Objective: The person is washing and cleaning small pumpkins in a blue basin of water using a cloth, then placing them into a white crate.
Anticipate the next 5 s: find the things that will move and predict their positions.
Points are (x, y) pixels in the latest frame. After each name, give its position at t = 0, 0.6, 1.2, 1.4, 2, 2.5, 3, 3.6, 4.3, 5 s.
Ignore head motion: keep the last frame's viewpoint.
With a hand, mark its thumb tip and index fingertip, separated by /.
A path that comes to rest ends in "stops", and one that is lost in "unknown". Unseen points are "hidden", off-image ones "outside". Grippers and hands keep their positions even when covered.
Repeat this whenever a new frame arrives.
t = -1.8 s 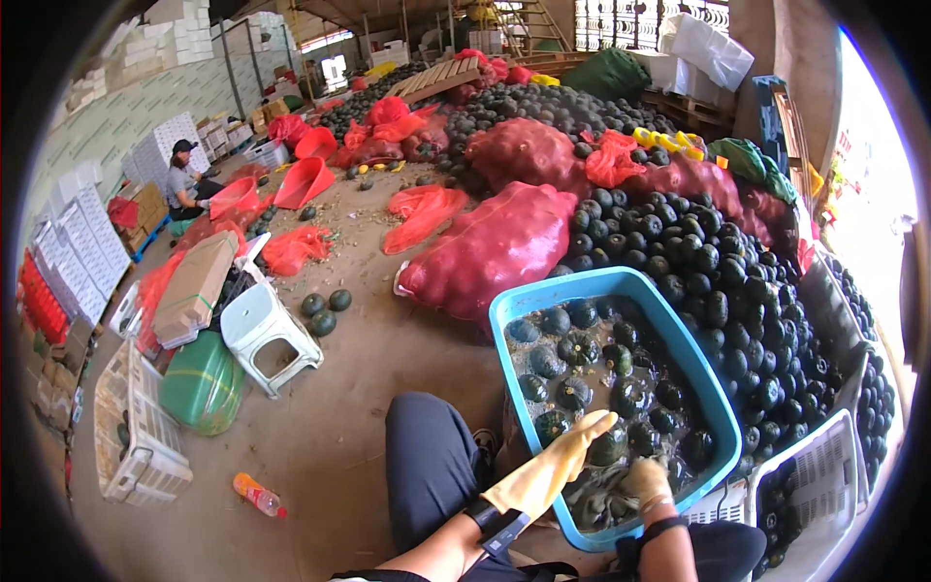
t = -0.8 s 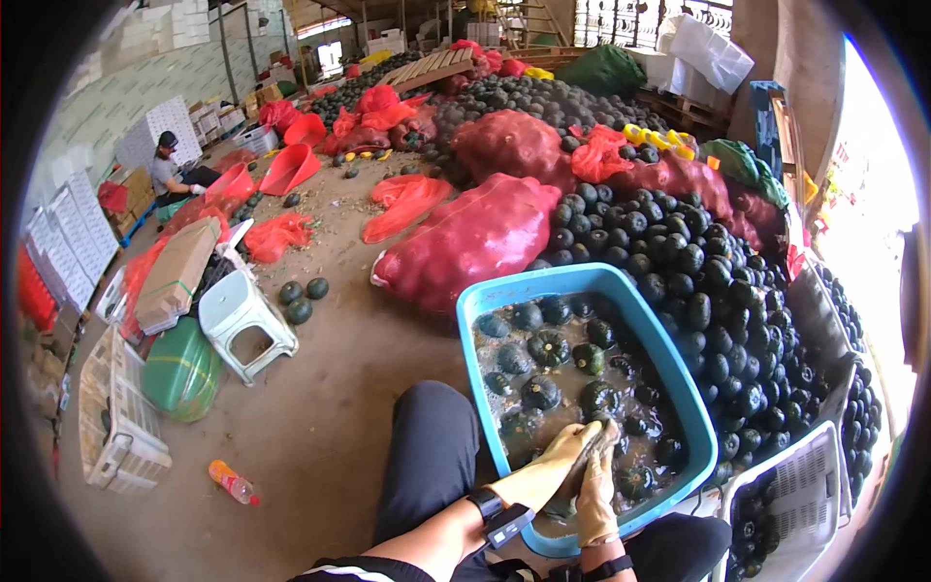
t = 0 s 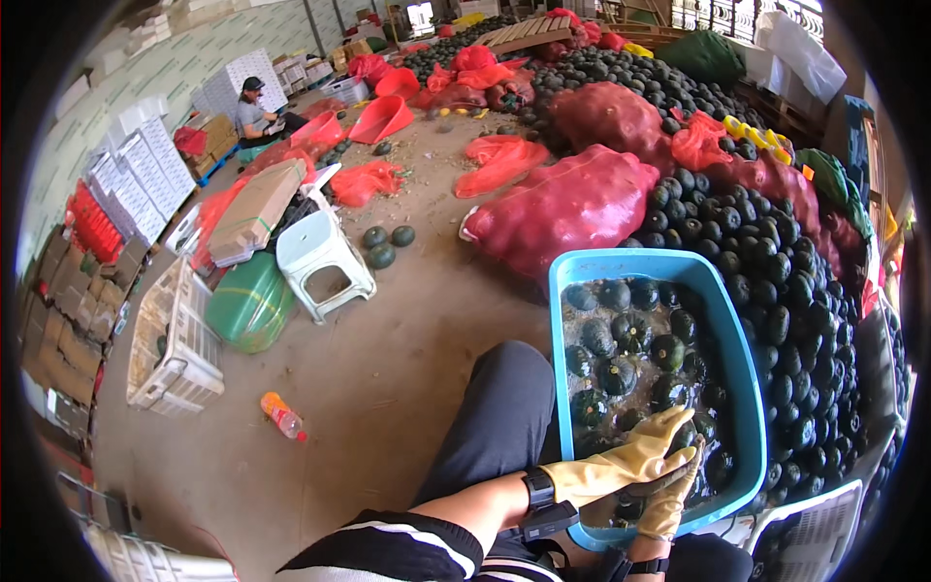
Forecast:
grey-green wet cloth: (662, 477) (649, 508) (691, 460) (680, 478) (666, 476) (664, 473) (660, 479) (652, 483) (651, 468) (671, 475)
small dark green pumpkin: (681, 441) (685, 491) (664, 457) (683, 461) (671, 448) (657, 462) (667, 469) (667, 464) hidden hidden
small dark green pumpkin: hidden hidden hidden hidden hidden hidden hidden hidden (685, 425) (666, 459)
left hand: (683, 461)/(693, 413) (716, 458)/(714, 456) (659, 479)/(680, 434) (696, 447)/(697, 442) (681, 452)/(683, 425) (681, 444)/(682, 442) (688, 454)/(679, 455) (693, 440)/(692, 452) (701, 426)/(699, 402) (674, 476)/(680, 444)
right hand: (699, 445)/(684, 426) (680, 485)/(684, 460) (689, 458)/(679, 454) (699, 467)/(695, 461) (693, 459)/(685, 453) (689, 450)/(688, 436) (683, 462)/(682, 455) (676, 462)/(670, 453) (666, 470)/(662, 461) (679, 465)/(676, 458)

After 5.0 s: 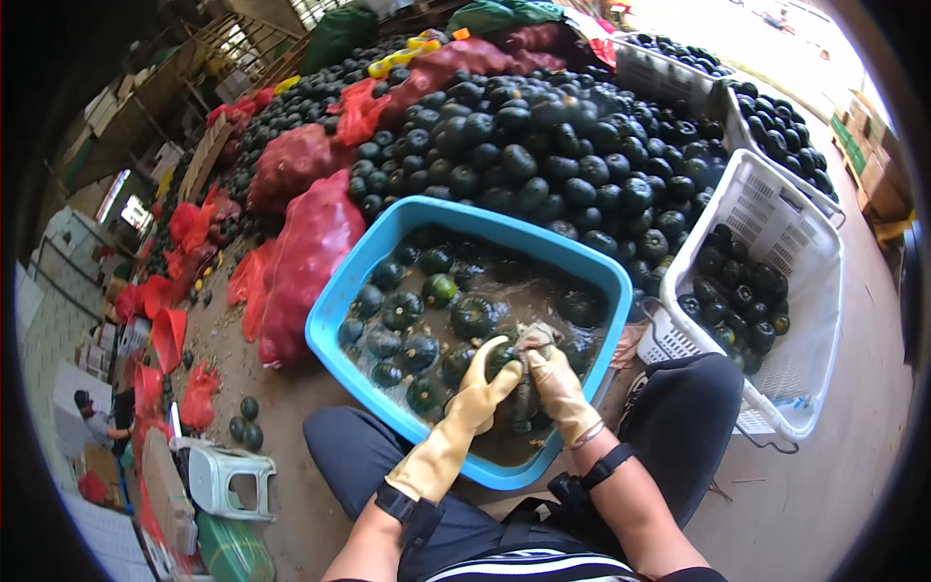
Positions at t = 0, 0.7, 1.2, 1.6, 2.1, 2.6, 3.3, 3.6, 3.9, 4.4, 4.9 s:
grey-green wet cloth: (529, 364) (514, 406) (512, 368) (534, 379) (529, 390) (518, 429) (527, 362) (500, 437) (501, 390) (490, 310) (509, 358)
small dark green pumpkin: (503, 364) (500, 379) (487, 367) (515, 346) (516, 365) (511, 376) (496, 380) (662, 280) hidden hidden hidden
small dark green pumpkin: hidden hidden hidden hidden hidden hidden hidden hidden hidden (450, 303) (480, 357)
left hand: (520, 368)/(506, 340) (475, 308)/(502, 325) (470, 380)/(484, 341) (519, 347)/(512, 332) (508, 353)/(503, 344) (472, 308)/(506, 328) (506, 380)/(490, 345) (598, 252)/(605, 233) (552, 307)/(551, 272) (461, 296)/(466, 288) (496, 355)/(490, 332)
right hand: (524, 352)/(517, 350) (536, 346)/(496, 343) (511, 346)/(505, 343) (556, 342)/(534, 327) (527, 353)/(523, 352) (531, 345)/(496, 347) (494, 369)/(483, 367) (474, 399)/(474, 400) (479, 423)/(484, 425) (474, 326)/(470, 318) (504, 329)/(500, 324)

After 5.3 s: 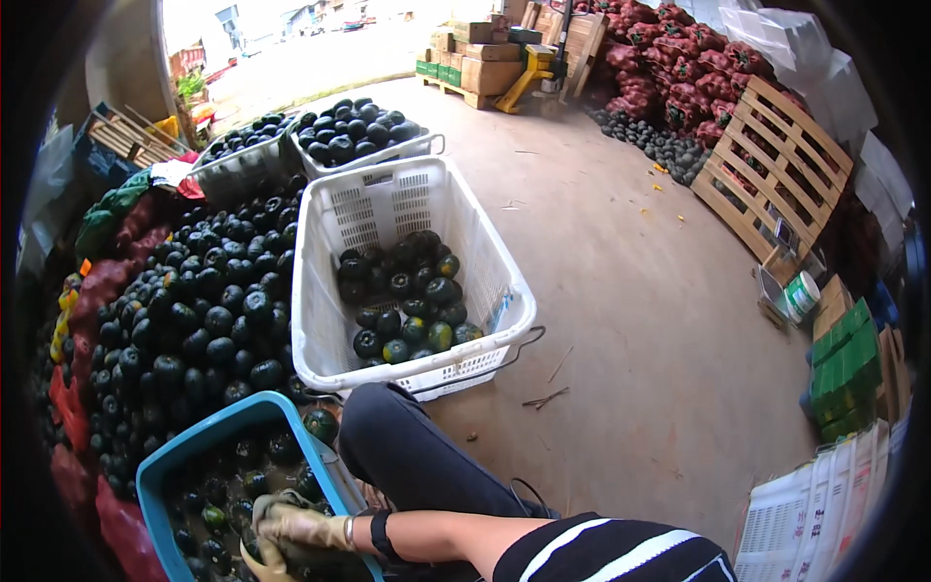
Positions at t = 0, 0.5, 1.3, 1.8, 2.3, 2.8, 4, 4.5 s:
grey-green wet cloth: (284, 521) (297, 495) (291, 505) (323, 549) (320, 522) (299, 515) (323, 526) (276, 501)
small dark green pumpkin: (269, 549) (283, 534) (296, 539) (294, 550) (292, 548) (342, 565) hidden hidden
left hand: (272, 537)/(252, 522) (249, 531)/(255, 524) (310, 541)/(275, 518) (242, 522)/(261, 520) (271, 540)/(283, 521) (308, 551)/(320, 538) (280, 459)/(248, 428) (253, 522)/(263, 507)
right hand: (264, 512)/(264, 516) (284, 539)/(271, 539) (279, 510)/(280, 513) (283, 518)/(280, 527) (289, 504)/(286, 506) (303, 531)/(313, 529) (325, 554)/(326, 552) (264, 526)/(261, 511)

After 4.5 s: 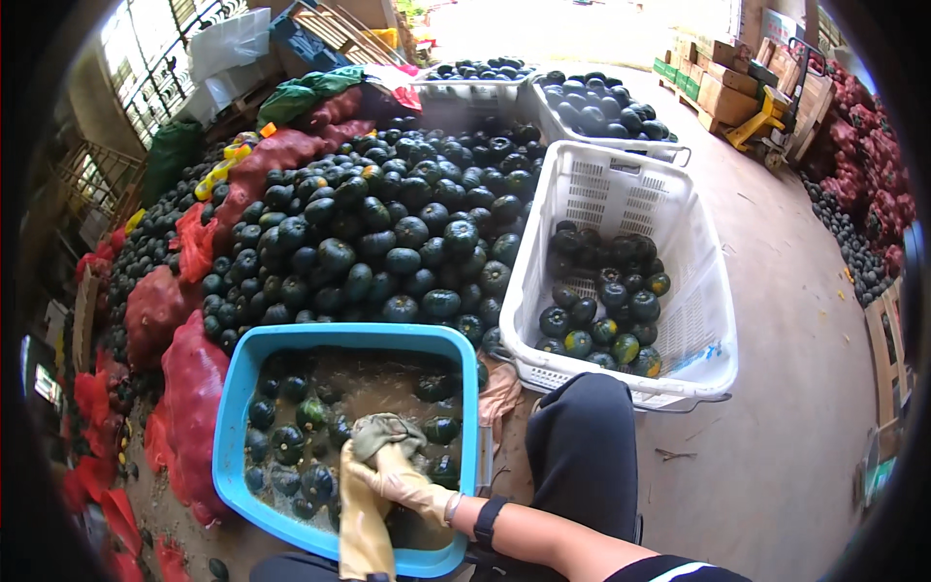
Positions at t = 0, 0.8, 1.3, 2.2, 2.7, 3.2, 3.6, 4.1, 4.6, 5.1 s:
grey-green wet cloth: (386, 435) (402, 456) (400, 480) (398, 493) (397, 464) (410, 451) (401, 495) (433, 439) (403, 469) (415, 475)
small dark green pumpkin: (370, 463) (372, 470) (375, 475) (370, 492) (366, 486) (373, 459) (365, 425) hidden hidden hidden
left hand: (348, 442)/(365, 431) (364, 453)/(373, 444) (367, 458)/(370, 446) (343, 451)/(358, 442) (375, 484)/(369, 459) (359, 464)/(355, 453) (385, 432)/(375, 409) (428, 438)/(409, 423) (356, 461)/(364, 471) (351, 460)/(370, 474)
right hand: (359, 453)/(362, 436) (381, 464)/(374, 453) (373, 439)/(364, 432) (375, 459)/(354, 474) (379, 454)/(378, 446) (367, 478)/(375, 453) (398, 433)/(382, 434) (411, 444)/(412, 419) (430, 447)/(429, 432) (426, 422)/(419, 414)

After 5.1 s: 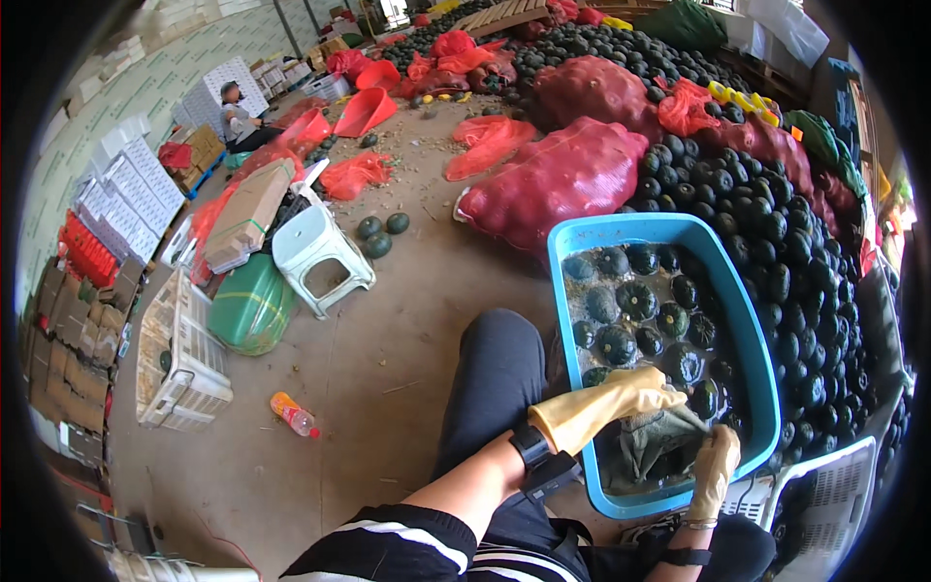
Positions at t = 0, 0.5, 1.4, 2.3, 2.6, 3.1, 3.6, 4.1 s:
grey-green wet cloth: (662, 439) (675, 447) (719, 417) (722, 434) (689, 456) (689, 451) (682, 440) (669, 438)
left hand: (672, 381)/(653, 398) (682, 387)/(680, 400) (694, 462)/(712, 433) (657, 385)/(662, 379) (646, 403)/(640, 392) (687, 403)/(681, 385) (690, 394)/(690, 375) (685, 389)/(680, 370)
right hand: (711, 436)/(715, 427) (714, 466)/(713, 462) (738, 432)/(743, 409) (765, 449)/(761, 426) (685, 445)/(693, 451) (688, 400)/(681, 396) (667, 405)/(692, 386) (648, 406)/(673, 379)

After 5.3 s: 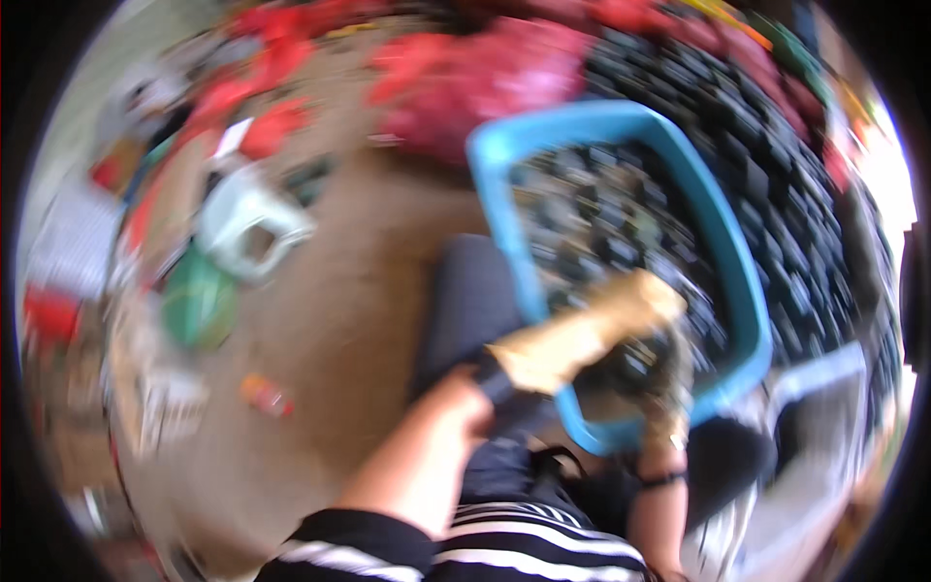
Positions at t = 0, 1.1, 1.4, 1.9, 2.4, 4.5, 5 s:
grey-green wet cloth: (662, 371) (687, 391) (677, 386) (670, 380) (667, 390) (681, 379) (682, 378)
green ribbed pumpkin: (640, 356) (682, 362) (676, 354) (662, 362) (781, 196) hidden hidden
small dark green pumpkin: hidden hidden hidden hidden hidden (677, 319) (689, 336)
left hand: (690, 318)/(679, 325) (679, 352)/(690, 333) (685, 356)/(691, 312) (679, 311)/(682, 358) (754, 201)/(765, 227) (683, 332)/(672, 298) (693, 361)/(690, 314)
right hand: (652, 360)/(678, 322) (669, 355)/(684, 329) (692, 345)/(689, 329) (670, 343)/(671, 339) (659, 369)/(664, 370) (663, 320)/(700, 300) (692, 338)/(691, 319)

